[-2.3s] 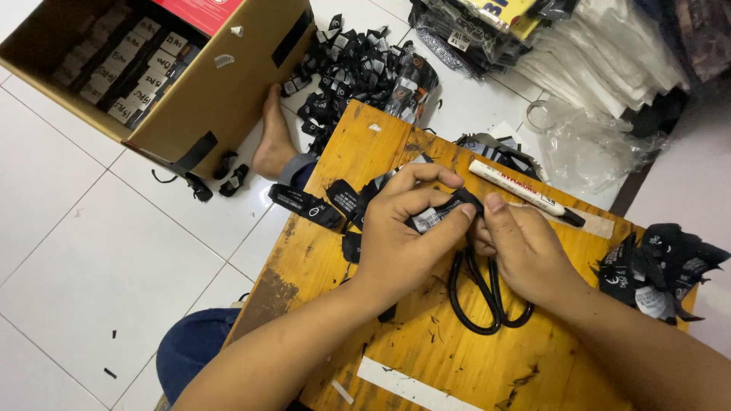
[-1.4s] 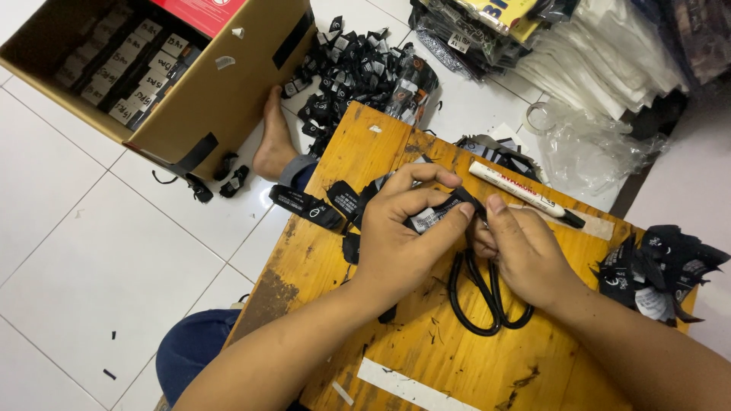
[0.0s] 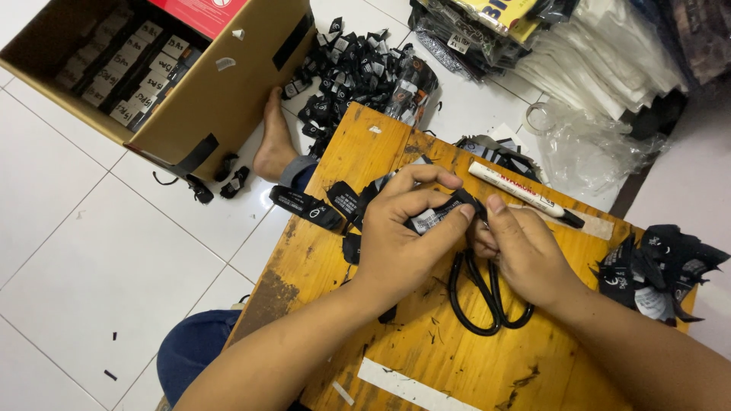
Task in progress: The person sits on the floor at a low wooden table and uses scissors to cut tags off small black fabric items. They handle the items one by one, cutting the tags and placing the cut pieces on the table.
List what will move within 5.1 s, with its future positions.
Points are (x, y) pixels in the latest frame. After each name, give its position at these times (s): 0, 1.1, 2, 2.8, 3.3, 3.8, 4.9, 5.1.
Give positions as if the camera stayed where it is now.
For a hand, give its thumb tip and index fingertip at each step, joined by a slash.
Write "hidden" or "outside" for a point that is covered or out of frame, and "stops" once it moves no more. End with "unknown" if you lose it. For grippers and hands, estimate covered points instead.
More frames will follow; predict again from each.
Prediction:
small black thread snips: (484, 220) (483, 221) (484, 221) (525, 207) (541, 212) (546, 221) (527, 218) (525, 214)
bundle of black fabric labels: (445, 213) (446, 218) (448, 218) (449, 212) (454, 217) (459, 222) (458, 229) (459, 215)
left hand: (466, 208)/(465, 209) (472, 214)/(470, 217) (473, 215)/(471, 218) (452, 202)/(464, 214) (466, 216)/(476, 177) (447, 200)/(476, 197) (443, 187)/(474, 241) (474, 213)/(483, 224)
right hand: (495, 188)/(496, 246) (492, 193)/(501, 254) (495, 191)/(496, 255) (552, 183)/(504, 228) (479, 202)/(486, 196) (474, 218)/(485, 204) (456, 222)/(464, 217) (492, 204)/(484, 214)

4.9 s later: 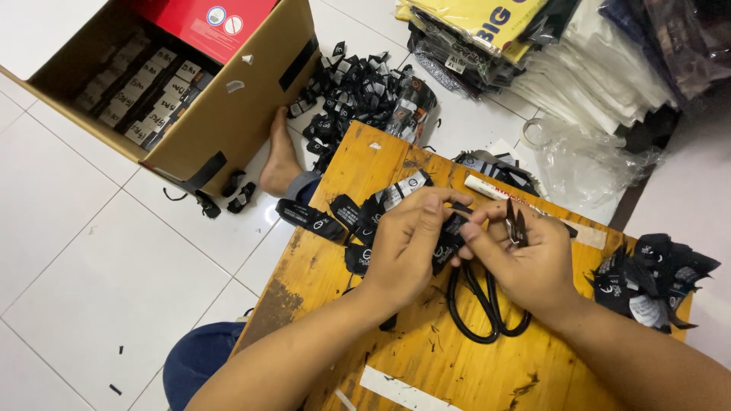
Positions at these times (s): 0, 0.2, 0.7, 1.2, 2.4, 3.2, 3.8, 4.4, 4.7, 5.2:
small black thread snips: (515, 225) (515, 222) (527, 225) (537, 217) (526, 209) (561, 197) (522, 218) (363, 401) outside outside
bundle of black fabric labels: (451, 236) (452, 223) (452, 223) (451, 219) (471, 223) (491, 212) (442, 228) (287, 384) (272, 404) outside
left hand: (435, 197)/(466, 246) (464, 221)/(474, 231) (468, 220)/(475, 223) (458, 209)/(464, 225) (454, 215)/(447, 151) (476, 230)/(481, 210) (435, 227)/(435, 211) (275, 378)/(288, 358) (262, 402)/(276, 375) (284, 404)/(291, 385)
right hand: (449, 230)/(457, 226) (484, 213)/(476, 223) (480, 215)/(479, 214) (504, 210)/(487, 211) (474, 213)/(482, 205) (516, 199)/(526, 208) (480, 210)/(475, 197) outside/(305, 395) outside outside

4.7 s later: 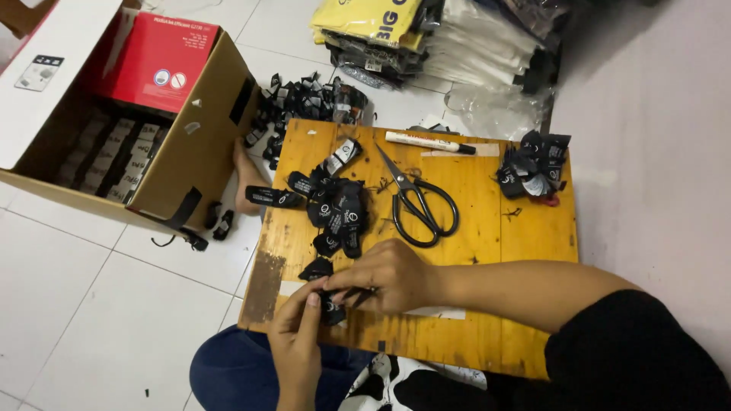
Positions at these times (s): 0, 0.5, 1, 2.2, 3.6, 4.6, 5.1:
small black thread snips: (361, 297) (371, 292) (390, 288) (378, 301) stops
bundle of black fabric labels: (326, 291) (336, 296) (347, 301) (360, 304) stops
left hand: (314, 296)/(324, 279) (333, 296)/(339, 284) (351, 305)/(350, 292) (368, 312)/(364, 300) (346, 309)/(351, 285) (351, 311)/(355, 289) (354, 312)/(354, 286)
right hand: (336, 306)/(323, 292) (341, 301)/(330, 287) (354, 307)/(360, 277) (377, 284)/(401, 314) (381, 284)/(406, 299) (372, 288)/(409, 313) (380, 278)/(416, 305)

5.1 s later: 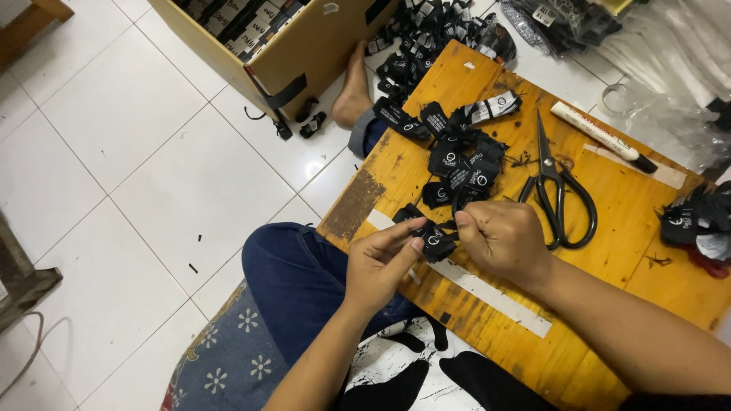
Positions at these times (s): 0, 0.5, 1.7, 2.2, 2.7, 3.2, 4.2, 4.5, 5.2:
small black thread snips: (451, 229) hidden (473, 221) (473, 233) (526, 202) (726, 132) (534, 161) (568, 193) (665, 112)
bundle of black fabric labels: (425, 233) (427, 232) (422, 227) (417, 244) (502, 234) (676, 169) outside outside hidden
bundle of black fabric labels: hidden hidden hidden hidden hidden (424, 190) (485, 192) (512, 200) (578, 105)
left hand: (422, 243)/(423, 218) (427, 245)/(427, 222) (422, 248)/(379, 188) (417, 239)/(394, 203) (421, 249)/(390, 199) (384, 252)/(379, 226) (442, 250)/(439, 226) (507, 228)/(502, 186) (599, 119)/(603, 137)
right hand: (457, 210)/(488, 243) (450, 211)/(479, 244) (441, 237)/(439, 224) (438, 247)/(439, 243) (491, 212)/(492, 198) (670, 151)/(697, 167) (493, 180)/(506, 181) (519, 215)/(522, 194) (591, 119)/(597, 102)

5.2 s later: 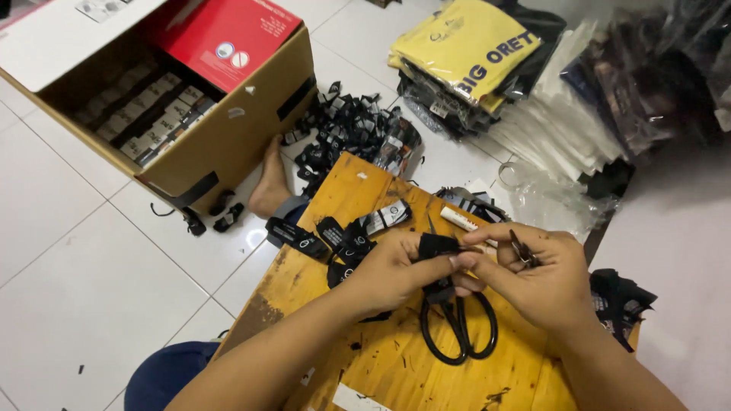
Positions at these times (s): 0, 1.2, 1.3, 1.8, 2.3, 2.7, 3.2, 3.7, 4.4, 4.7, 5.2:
small black thread snips: (523, 251) (555, 212) (529, 228) (523, 229) (484, 226) (475, 231) (473, 230) (476, 229) (475, 234) stops
bundle of black fabric labels: (437, 265) (455, 242) (455, 242) (461, 248) (440, 225) (440, 226) (441, 228) (443, 228) (448, 233) stops
left hand: (466, 263)/(475, 276) (470, 241)/(485, 247) (470, 246)/(471, 268) (480, 257)/(482, 266) (456, 222)/(464, 226) (458, 226)/(468, 228) (459, 228)/(468, 227) (461, 230)/(468, 231) (466, 236)/(470, 238) stops
right hand: (464, 256)/(466, 238) (521, 205)/(498, 207) (486, 240)/(479, 225) (480, 236)/(477, 227) (499, 204)/(481, 257) (491, 208)/(481, 261) (486, 208)/(485, 262) (488, 208)/(486, 264) stops

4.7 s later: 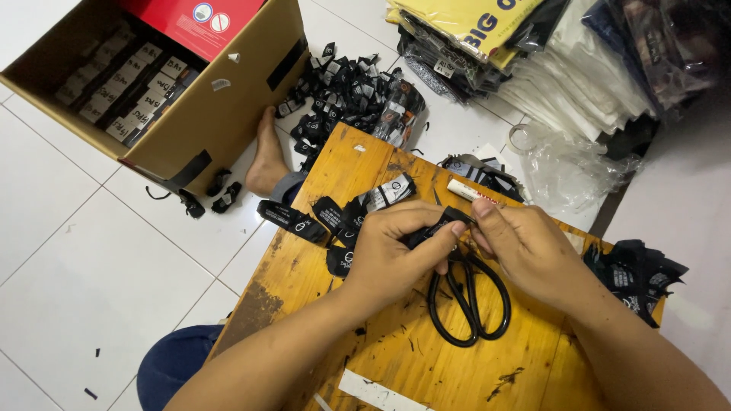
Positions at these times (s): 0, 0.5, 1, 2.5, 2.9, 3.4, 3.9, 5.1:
small black thread snips: (472, 224) (474, 226) (475, 227) (473, 227) (473, 226) (473, 227) (512, 200) (513, 217)
bundle of black fabric labels: (437, 227) (440, 230) (440, 230) (440, 230) (440, 230) (440, 230) (438, 229) (450, 240)
left hand: (461, 227)/(466, 230) (463, 231)/(467, 234) (463, 231)/(467, 234) (464, 231)/(462, 240) (463, 232)/(461, 241) (465, 232)/(464, 238) (457, 224)/(466, 229) (443, 236)/(431, 153)
right hand: (478, 198)/(489, 263) (481, 194)/(485, 261) (485, 194)/(486, 262) (480, 199)/(494, 269) (479, 197)/(493, 265) (479, 200)/(493, 267) (523, 196)/(487, 227) (461, 236)/(467, 227)

